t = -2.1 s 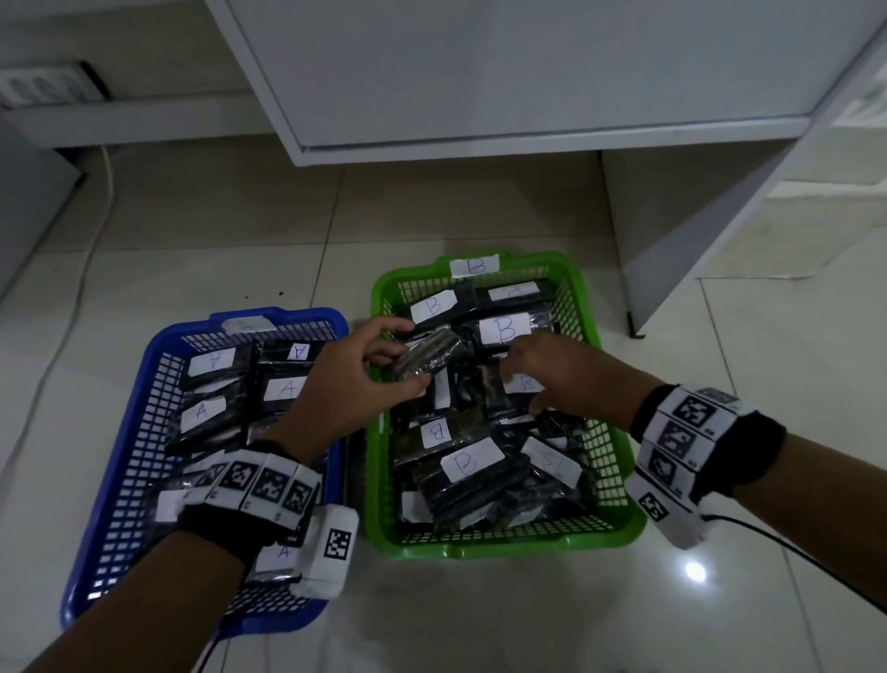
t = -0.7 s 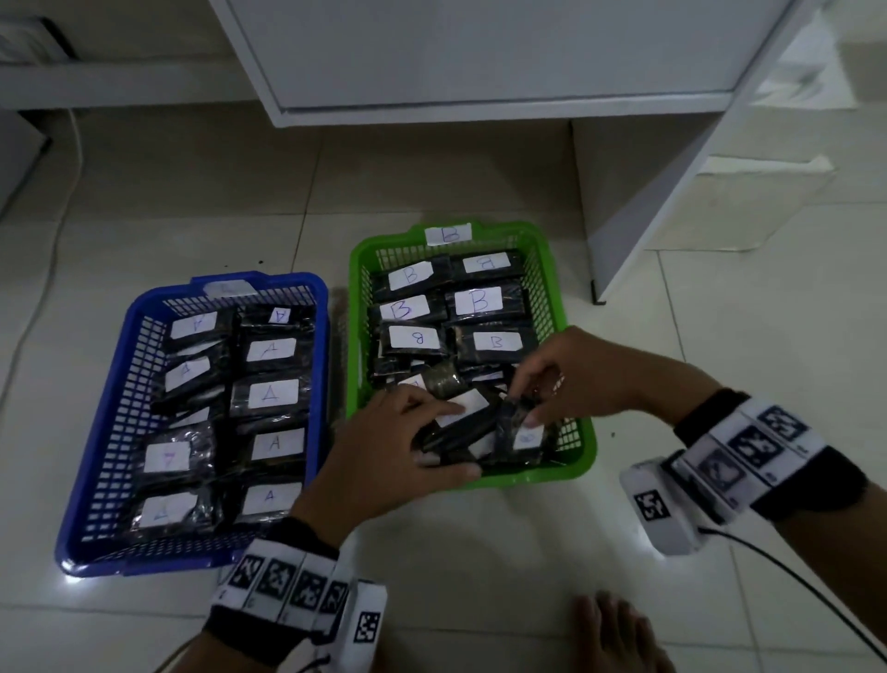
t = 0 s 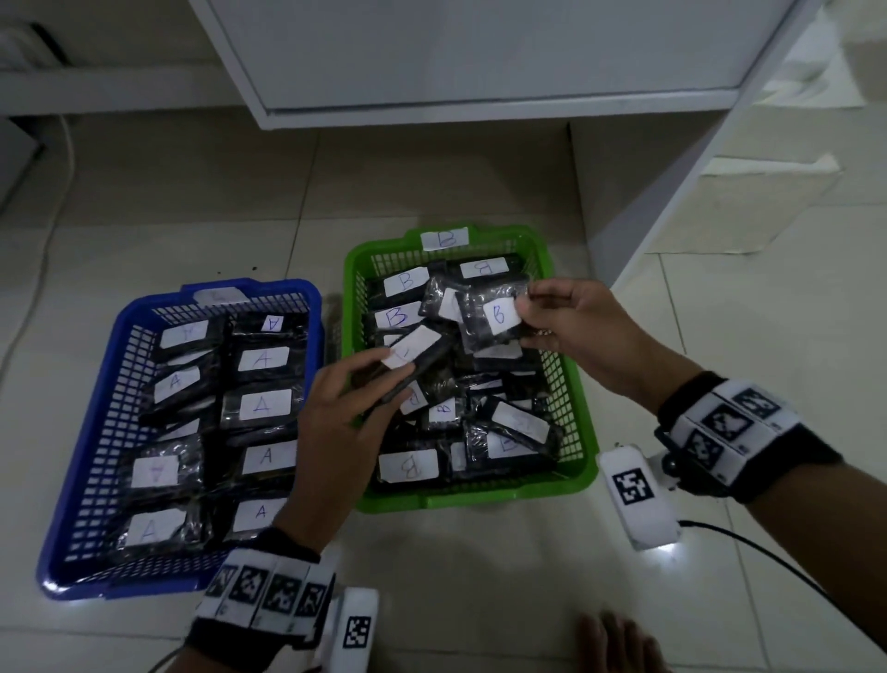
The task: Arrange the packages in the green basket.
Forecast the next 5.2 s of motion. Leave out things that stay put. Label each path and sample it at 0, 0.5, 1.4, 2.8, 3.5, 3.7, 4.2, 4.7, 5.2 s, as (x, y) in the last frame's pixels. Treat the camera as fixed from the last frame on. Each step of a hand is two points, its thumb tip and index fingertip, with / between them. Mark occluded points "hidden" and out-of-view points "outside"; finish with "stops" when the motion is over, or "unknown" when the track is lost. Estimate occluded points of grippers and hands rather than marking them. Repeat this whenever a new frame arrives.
small black package with square B label: (495, 314) (521, 341) (517, 375) (512, 398) (520, 333) (524, 339) (379, 335) (367, 382) (348, 364)
long black package labelled B: (413, 351) (422, 359) (422, 359) (426, 362) (514, 405) stops
brownish package labelled B: (416, 395) (416, 395) (450, 413) (417, 397) (417, 397) (417, 397) (417, 397) (395, 396) (391, 398)
black package with faint B label: (518, 422) (522, 426) (515, 454) stops
left hand: (403, 393)/(404, 361) (507, 468)/(529, 425) (439, 409)/(458, 387) (420, 397)/(391, 340) (509, 427)/(490, 382) (446, 349)/(439, 338) (358, 337)/(354, 306) (355, 391)/(350, 359) (322, 368)/(333, 335)
right hand: (518, 306)/(513, 299) (527, 325)/(529, 313) (516, 352)/(513, 343) (526, 378)/(519, 371) (546, 316)/(535, 304) (550, 324)/(537, 310) (503, 322)/(504, 310) (439, 419)/(444, 410) (424, 408)/(437, 411)

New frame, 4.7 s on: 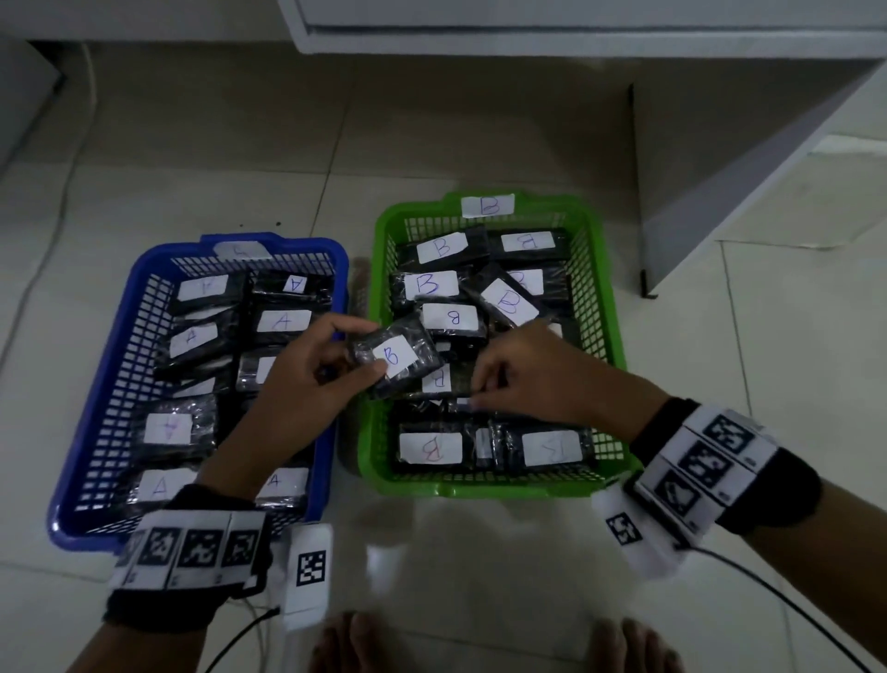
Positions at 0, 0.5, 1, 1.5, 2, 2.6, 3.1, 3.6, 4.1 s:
small black package with square B label: (395, 357) (374, 335) (361, 344) (376, 338) (456, 386) (443, 336) (447, 332) stops
black package labelled B: (509, 301) (509, 301) (509, 301) (509, 301) (509, 301) (524, 306) (532, 324) stops
black package with narrow B mark: (450, 318) (450, 318) (447, 317) (530, 401) (563, 447) stops
left hand: (382, 365)/(378, 330) (347, 336)/(361, 301) (376, 367)/(356, 320) (398, 366)/(369, 309) (468, 401)/(454, 363) (456, 358)/(463, 322) (454, 362)/(455, 315) (572, 454)/(563, 410) (555, 461)/(566, 406)
right hand: (469, 403)/(475, 394) (454, 390)/(467, 395) (453, 359)/(454, 306) (550, 453)/(524, 385) (569, 427)/(550, 421) (544, 342)/(539, 323) (546, 351)/(529, 310) (547, 359)/(538, 311) (549, 344)/(541, 325)

